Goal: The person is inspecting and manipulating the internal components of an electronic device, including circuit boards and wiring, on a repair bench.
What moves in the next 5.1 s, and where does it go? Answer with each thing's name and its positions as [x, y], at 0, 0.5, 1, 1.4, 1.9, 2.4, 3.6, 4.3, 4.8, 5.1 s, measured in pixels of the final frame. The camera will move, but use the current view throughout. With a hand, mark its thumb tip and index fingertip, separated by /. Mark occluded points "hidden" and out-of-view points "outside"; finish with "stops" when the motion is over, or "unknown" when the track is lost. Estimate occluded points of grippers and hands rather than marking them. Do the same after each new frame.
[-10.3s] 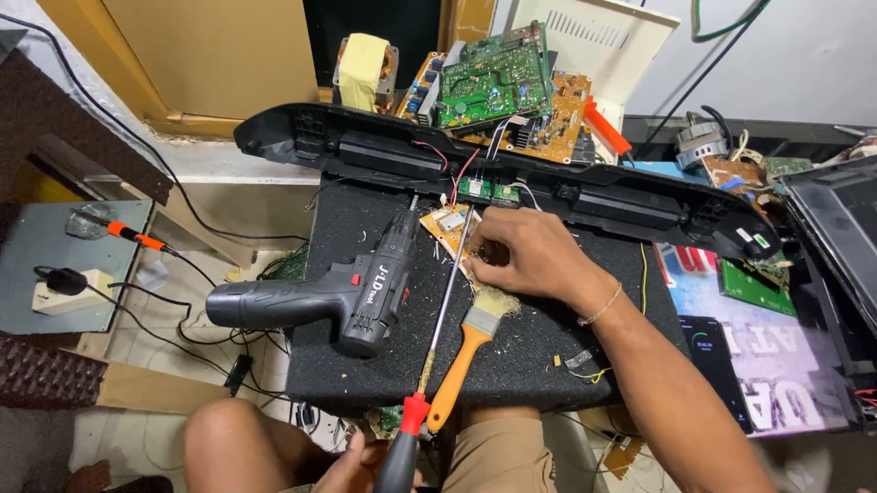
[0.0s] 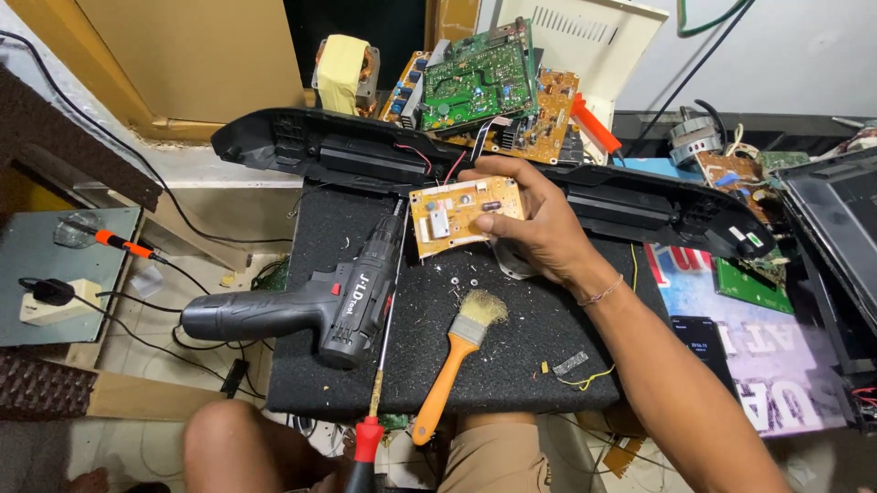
small orange circuit board with green underside: [466, 215] [462, 219] [472, 214] [474, 208] [467, 211] [464, 207] [466, 211] [473, 206] [467, 194] [468, 192]
right hand: [472, 228]/[476, 162] [479, 228]/[476, 168] [484, 221]/[478, 168] [504, 180]/[479, 145] [497, 190]/[471, 166] [494, 195]/[478, 161] [481, 208]/[468, 175] [486, 195]/[474, 169] [486, 188]/[474, 174] [487, 186]/[477, 174]

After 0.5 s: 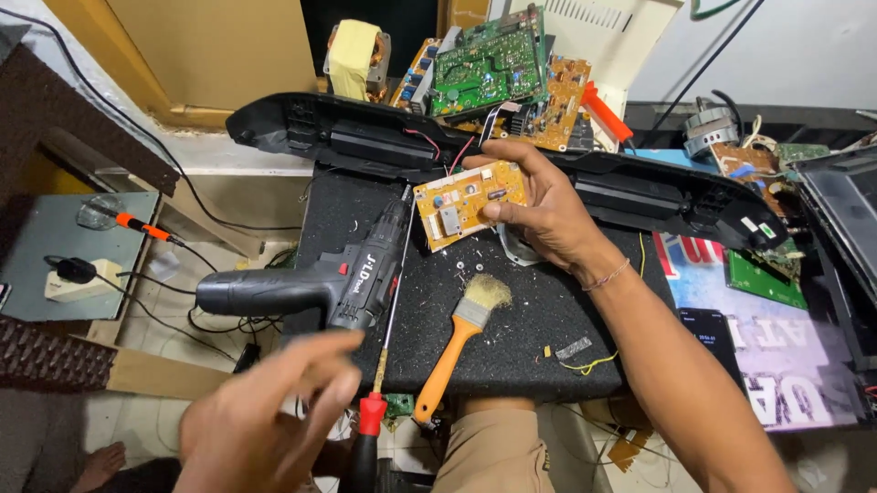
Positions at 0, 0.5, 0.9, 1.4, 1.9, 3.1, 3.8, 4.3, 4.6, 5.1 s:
small orange circuit board with green underside: [470, 204] [480, 198] [482, 193] [475, 196] [472, 192] [474, 196] [481, 191] [476, 179] stops
left hand: [348, 385]/[355, 336] [484, 233]/[463, 154] [477, 229]/[467, 166] [470, 233]/[463, 168] [458, 225]/[456, 158] [439, 215]/[455, 171] [441, 203]/[444, 183] [438, 188]/[434, 173] [431, 174]/[439, 176] [424, 173]/[432, 168]
right hand: [486, 213]/[485, 153] [492, 205]/[487, 153] [512, 165]/[489, 130] [505, 175]/[480, 152] [502, 181]/[488, 147] [489, 193]/[478, 160] [495, 180]/[484, 155] [494, 173]/[483, 160] stops

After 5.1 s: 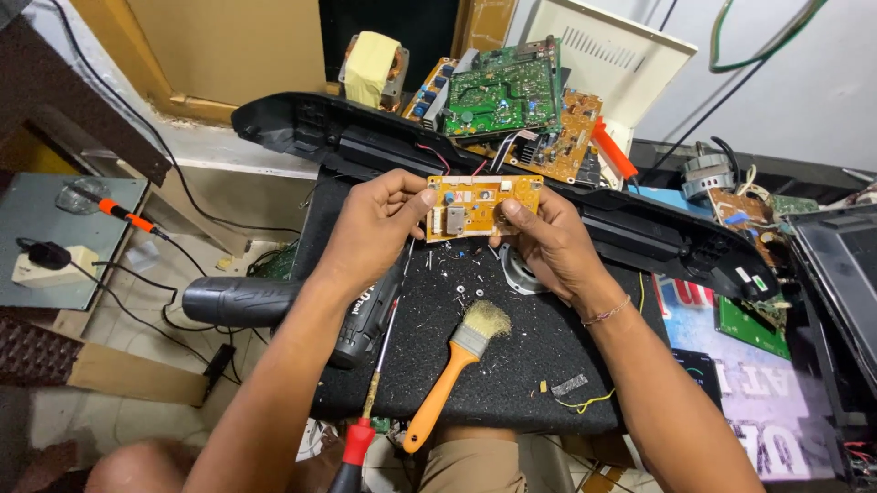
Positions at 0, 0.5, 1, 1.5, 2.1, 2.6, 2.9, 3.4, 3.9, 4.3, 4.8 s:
small orange circuit board with green underside: [482, 207] [476, 201] [476, 199] [485, 185] [473, 206] [472, 199] [484, 200] [492, 203] [482, 200] stops
left hand: [433, 194]/[442, 190] [428, 193]/[431, 180] [427, 189]/[423, 169] [437, 191]/[434, 172] [423, 193]/[432, 171] [424, 194]/[426, 173] [437, 213]/[438, 171] [462, 223]/[452, 176] [456, 235]/[450, 183] [451, 213]/[446, 177] [443, 209]/[448, 183]
right hand: [503, 201]/[494, 189] [515, 191]/[492, 184] [514, 187]/[485, 191] [547, 174]/[494, 174] [492, 223]/[499, 167] [500, 207]/[492, 179] [506, 208]/[504, 177] [513, 207]/[517, 180] [517, 221]/[504, 159] [518, 206]/[499, 164] [508, 208]/[495, 170]

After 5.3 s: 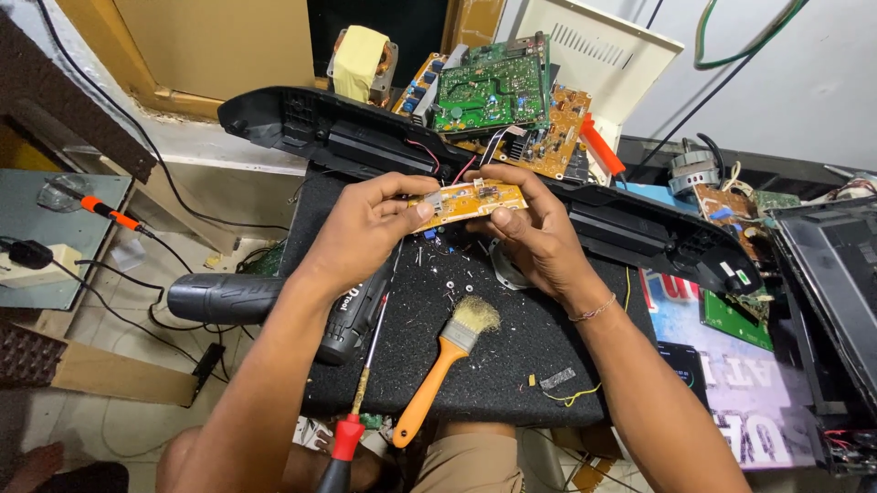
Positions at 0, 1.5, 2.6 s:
left hand: [431, 212]/[438, 185] [425, 206]/[425, 158] [430, 207]/[418, 151]
right hand: [490, 206]/[481, 164] [469, 242]/[486, 144] [468, 232]/[469, 167]

